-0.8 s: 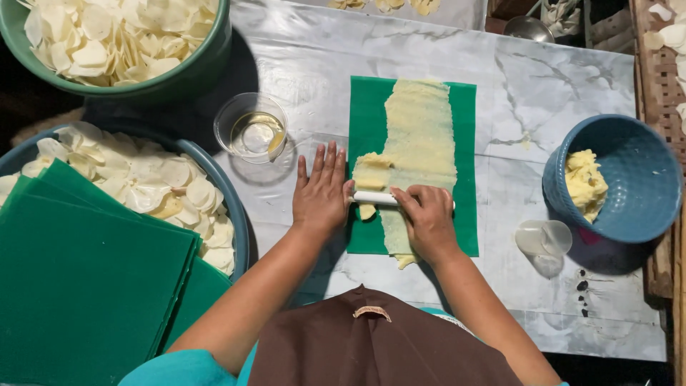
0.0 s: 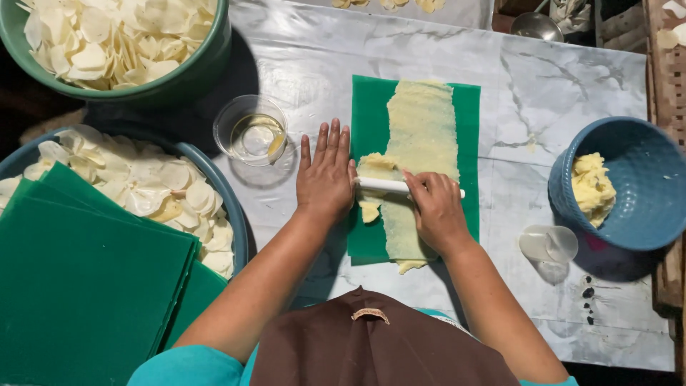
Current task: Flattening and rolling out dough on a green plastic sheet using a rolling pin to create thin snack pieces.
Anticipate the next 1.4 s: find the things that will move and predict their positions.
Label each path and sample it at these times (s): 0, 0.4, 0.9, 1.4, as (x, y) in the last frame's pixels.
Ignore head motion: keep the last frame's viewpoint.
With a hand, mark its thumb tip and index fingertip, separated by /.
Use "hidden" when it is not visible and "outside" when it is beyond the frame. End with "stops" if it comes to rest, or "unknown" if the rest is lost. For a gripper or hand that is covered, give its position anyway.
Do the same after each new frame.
right hand: (408, 193)/(402, 172) (393, 199)/(399, 171) (390, 170)/(410, 144) (408, 188)/(403, 174)

